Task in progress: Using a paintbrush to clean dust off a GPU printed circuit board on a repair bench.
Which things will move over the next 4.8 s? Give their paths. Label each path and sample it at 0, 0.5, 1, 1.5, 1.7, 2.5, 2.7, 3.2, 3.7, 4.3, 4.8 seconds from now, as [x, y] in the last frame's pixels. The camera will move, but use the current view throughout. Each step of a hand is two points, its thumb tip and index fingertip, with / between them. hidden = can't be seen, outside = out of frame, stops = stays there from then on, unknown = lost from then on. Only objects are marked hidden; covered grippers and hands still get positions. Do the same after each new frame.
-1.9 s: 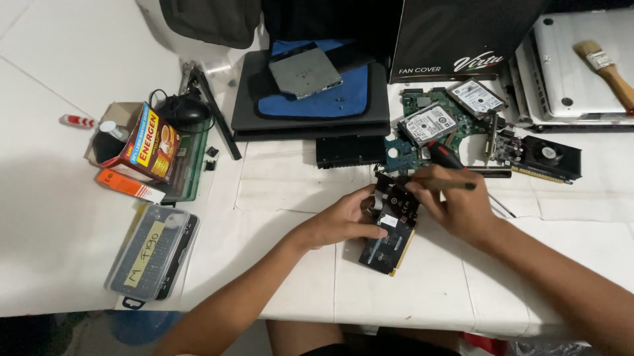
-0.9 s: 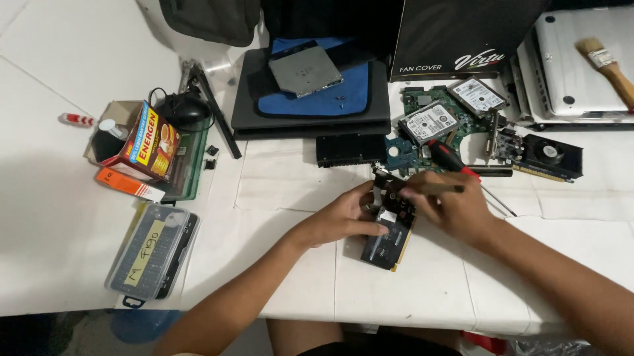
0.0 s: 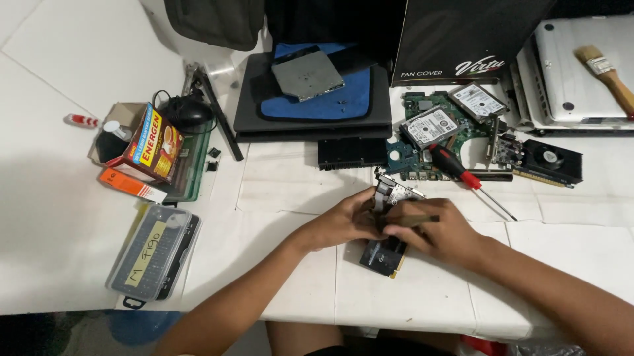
worn dark-bristled paintbrush: [408, 220] [427, 194] [426, 200] [409, 221] [426, 201] [422, 207] [430, 191] [428, 195] [410, 218] [424, 202] [409, 224]
right hand: [381, 227]/[395, 224] [399, 204]/[408, 202] [403, 205]/[414, 203] [386, 225]/[391, 219] [403, 206]/[406, 200] [399, 216]/[408, 212] [406, 201]/[411, 197] [405, 204]/[413, 205] [384, 225]/[398, 227] [400, 207]/[411, 206] [383, 228]/[398, 231]

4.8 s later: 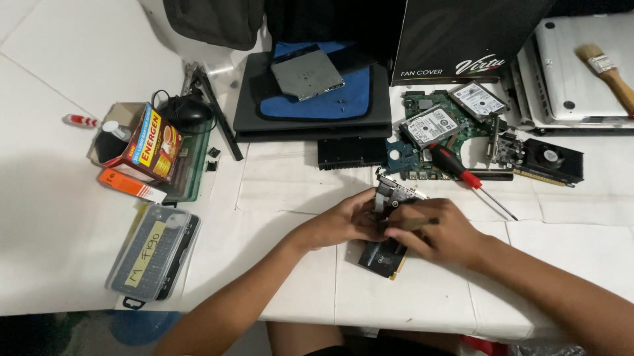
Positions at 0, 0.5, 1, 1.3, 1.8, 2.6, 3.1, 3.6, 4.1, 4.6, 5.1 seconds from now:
black graphics card circuit board: [390, 226] [393, 229] [389, 218] [384, 215] [384, 217] [381, 219] [382, 219] [381, 219] [382, 222] [384, 225] [384, 228]
worn dark-bristled paintbrush: [408, 223] [428, 196] [438, 186] [431, 194] [404, 222] [397, 235] [393, 251] [401, 226] [419, 196] [424, 192] [412, 209]
left hand: [386, 242]/[398, 203] [384, 244]/[396, 200] [385, 229]/[390, 187] [381, 212]/[384, 181] [382, 203]/[386, 189] [379, 203]/[384, 187] [380, 204]/[384, 190] [377, 203]/[381, 191] [383, 207]/[386, 193] [385, 202]/[373, 186] [391, 211]/[392, 202]
right hand: [382, 228]/[397, 231] [406, 205]/[418, 214] [411, 193]/[429, 201] [406, 202]/[415, 201] [385, 229]/[394, 221] [379, 241]/[386, 232] [374, 258]/[385, 258] [385, 237]/[399, 240] [398, 205]/[408, 206] [397, 202]/[406, 200] [390, 216]/[404, 215]

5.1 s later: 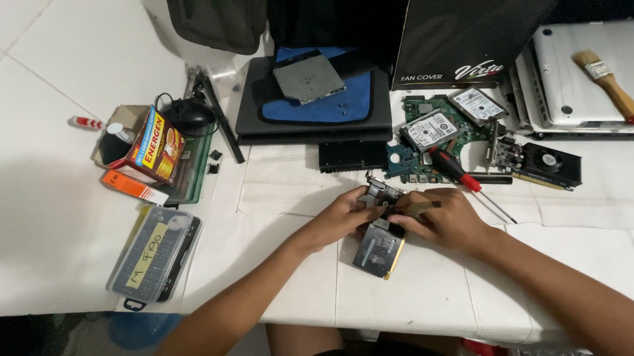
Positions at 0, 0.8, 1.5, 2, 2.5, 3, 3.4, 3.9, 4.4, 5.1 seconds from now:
worn dark-bristled paintbrush: [411, 210] [431, 207] [432, 198] [414, 234] [441, 199] [423, 218] [420, 223] [402, 257] [423, 218] [413, 251]
left hand: [391, 211]/[391, 202] [385, 242]/[382, 191] [391, 242]/[393, 196] [387, 246]/[391, 203] [372, 225]/[376, 200] [379, 199]/[382, 194] [375, 194]/[380, 190] [368, 194]/[371, 192] [382, 206]/[391, 201] [386, 213]/[393, 204]
right hand: [389, 216]/[403, 216] [400, 212]/[408, 202] [403, 200]/[403, 192] [380, 252]/[395, 227] [406, 206]/[421, 194] [391, 226]/[409, 213] [387, 235]/[407, 226] [373, 274]/[394, 255] [391, 235]/[408, 222] [382, 270]/[392, 247]

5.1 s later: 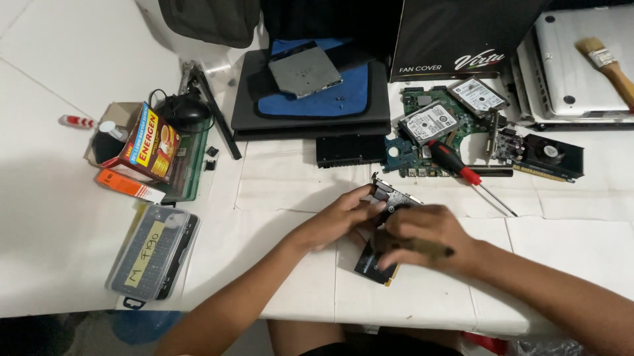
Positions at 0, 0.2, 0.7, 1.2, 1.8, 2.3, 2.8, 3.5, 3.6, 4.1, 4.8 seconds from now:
worn dark-bristled paintbrush: [411, 246] [431, 210] [412, 251] [430, 215] [424, 231] [422, 233] [446, 196] [409, 267] [433, 215] [443, 195] [414, 223]
left hand: [383, 208]/[391, 198] [385, 206]/[389, 202] [372, 208]/[372, 196] [386, 205]/[389, 198] [383, 207]/[388, 200] [382, 204]/[389, 195] [385, 207]/[389, 190] [381, 201]/[393, 184] [380, 204]/[388, 188] [382, 200]/[383, 175] [382, 198]/[389, 187]
right hand: [380, 265]/[390, 242] [395, 223]/[409, 207] [375, 273]/[386, 246] [393, 233]/[405, 219] [389, 246]/[400, 228] [387, 252]/[399, 232] [406, 204]/[424, 194] [384, 295]/[397, 260] [399, 230]/[409, 212] [409, 201]/[418, 186] [384, 230]/[393, 221]

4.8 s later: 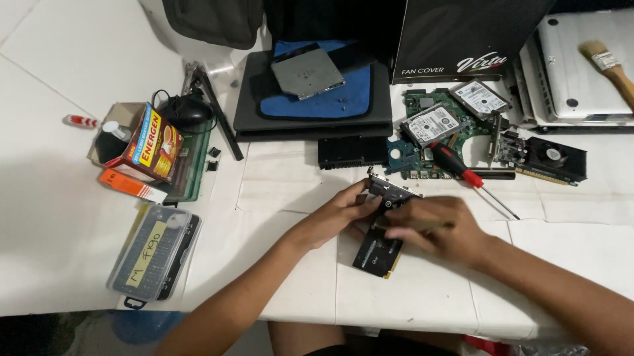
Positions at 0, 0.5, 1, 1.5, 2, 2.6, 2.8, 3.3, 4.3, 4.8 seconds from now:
black graphics card circuit board: [383, 226] [389, 234] [385, 229] [381, 228] [381, 229] [383, 230] [383, 230] [385, 233] [371, 222] [373, 223]
worn dark-bristled paintbrush: [416, 224] [437, 198] [431, 198] [405, 241] [422, 208] [417, 229] [426, 207] [433, 205] [394, 253] [416, 207]
left hand: [383, 199]/[391, 189] [374, 209]/[384, 196] [373, 206]/[381, 194] [369, 205]/[376, 195] [380, 205]/[388, 195] [383, 206]/[391, 194] [381, 205]/[390, 194] [384, 208]/[394, 199] [376, 191]/[378, 194] [380, 192]/[380, 201]
right hand: [386, 231]/[394, 223] [405, 202]/[417, 200] [406, 198]/[413, 195] [374, 248]/[384, 239] [384, 223]/[395, 215] [389, 235]/[391, 226] [394, 216]/[403, 207] [402, 206]/[409, 200] [373, 262]/[377, 254] [390, 211]/[408, 212]

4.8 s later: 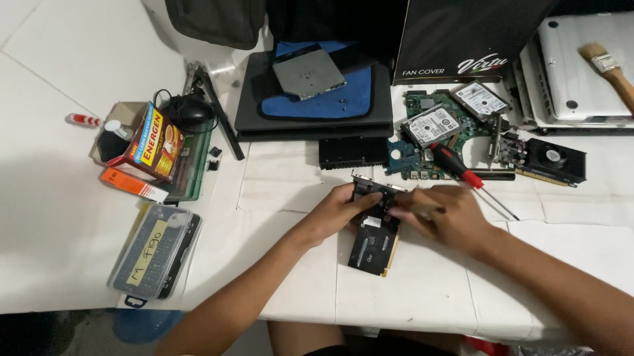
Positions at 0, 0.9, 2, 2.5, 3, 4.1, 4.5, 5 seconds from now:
black graphics card circuit board: [375, 225] [378, 230] [383, 238] [385, 230] [380, 227] [373, 213] [366, 214] [360, 197]
worn dark-bristled paintbrush: [418, 209] [422, 198] [390, 205] [392, 203] [387, 206] [481, 215] [481, 174] [448, 186]
left hand: [382, 194]/[383, 203] [389, 193]/[384, 205] [397, 238]/[395, 211] [394, 228]/[397, 204] [388, 220]/[393, 211] [380, 211]/[387, 172] [383, 233]/[386, 189] [386, 205]/[382, 193]
right hand: [392, 213]/[410, 214] [391, 210]/[404, 208] [414, 220]/[413, 217] unknown

